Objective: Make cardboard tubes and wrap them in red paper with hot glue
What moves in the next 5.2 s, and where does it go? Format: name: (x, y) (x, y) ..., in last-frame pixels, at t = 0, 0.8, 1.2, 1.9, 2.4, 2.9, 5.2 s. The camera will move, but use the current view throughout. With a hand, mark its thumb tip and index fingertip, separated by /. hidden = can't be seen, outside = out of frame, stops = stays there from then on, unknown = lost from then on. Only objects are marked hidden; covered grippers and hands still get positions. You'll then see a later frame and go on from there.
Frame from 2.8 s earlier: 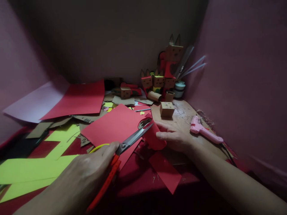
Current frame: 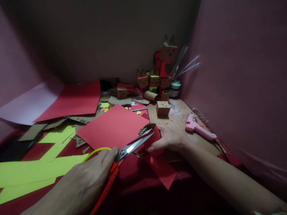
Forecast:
scissors with yellow and red handles: (119, 155) (119, 156) (118, 161) (122, 161) (120, 161) (120, 157) (117, 151)
cardboard tube wrapped in red paper: (152, 139) (151, 136) (152, 139) (151, 144) (149, 142) (147, 139) (149, 133)
left hand: (106, 167)/(117, 162) (103, 168)/(113, 162) (104, 170)/(115, 151) (102, 164)/(119, 148) (100, 165)/(116, 153) (99, 166)/(118, 148) (106, 163)/(113, 151)
right hand: (149, 154)/(141, 137) (147, 154)/(143, 133) (147, 155)/(141, 138) (145, 162)/(140, 144) (145, 157)/(138, 139) (145, 153)/(139, 140) (144, 148)/(142, 132)

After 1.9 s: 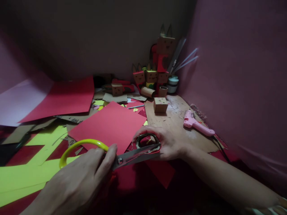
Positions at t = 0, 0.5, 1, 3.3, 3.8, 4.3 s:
scissors with yellow and red handles: (117, 162) (116, 161) (115, 158) (112, 151) stops
cardboard tube wrapped in red paper: (148, 143) (146, 141) (144, 138) (145, 131) stops
left hand: (96, 165)/(114, 148) (94, 167)/(111, 154) (92, 168)/(112, 148) (100, 164)/(108, 152) unknown
right hand: (141, 163)/(136, 144) (141, 157)/(134, 139) (142, 153)/(134, 139) (141, 148)/(137, 131) (140, 143)/(136, 127) (139, 145)/(136, 130)

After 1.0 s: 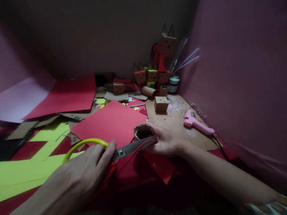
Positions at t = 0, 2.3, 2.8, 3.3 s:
scissors with yellow and red handles: (117, 154) (114, 148) stops
cardboard tube wrapped in red paper: (145, 135) (147, 128) stops
left hand: (95, 164)/(114, 144) (102, 160)/(110, 148) unknown
right hand: (143, 149)/(136, 136) (142, 144)/(139, 128) (142, 140)/(137, 124) (140, 142)/(138, 127)

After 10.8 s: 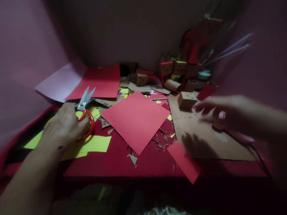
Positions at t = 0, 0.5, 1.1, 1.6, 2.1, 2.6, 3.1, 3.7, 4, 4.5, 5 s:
square red paper sheet: (136, 118) (136, 118) (136, 118) (141, 122) (147, 120) (146, 123) (145, 116) (149, 102) stops
small red paper offcut: (184, 161) (181, 167) hidden hidden hidden hidden hidden hidden hidden hidden hidden
left hand: (92, 113)/(82, 109) (106, 123)/(105, 116) (115, 132)/(124, 130) (114, 140)/(126, 134) (120, 140)/(127, 130) (112, 121)/(116, 114) (123, 119)/(116, 104) (119, 76)/(117, 79) (122, 85)/(119, 89) (121, 88)/(120, 93) (127, 94)/(121, 92)
right hand: (191, 128)/(189, 120) (206, 182)/(186, 171) outside (167, 129)/(169, 133) (170, 132)/(166, 119) (168, 133)/(171, 125) (170, 131)/(174, 125) (171, 118)/(173, 115) (171, 117)/(171, 114) (170, 116)/(168, 112) (170, 117)/(169, 115)

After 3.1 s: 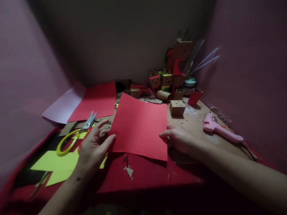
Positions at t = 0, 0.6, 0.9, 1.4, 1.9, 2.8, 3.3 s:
square red paper sheet: (140, 127) (142, 114) (143, 115) (144, 113) (143, 115) (142, 116) (141, 118)
left hand: (117, 134)/(111, 121) (111, 97)/(110, 99) (115, 103)/(113, 106) (115, 105)/(114, 109) (120, 110)/(116, 108) (120, 108)/(120, 109) (117, 103)/(121, 111)
right hand: (161, 139)/(165, 134) (161, 127)/(163, 124) (162, 126)/(162, 123) (161, 125)/(158, 121) (161, 126)/(160, 124) (161, 126)/(160, 124) (161, 126)/(154, 121)

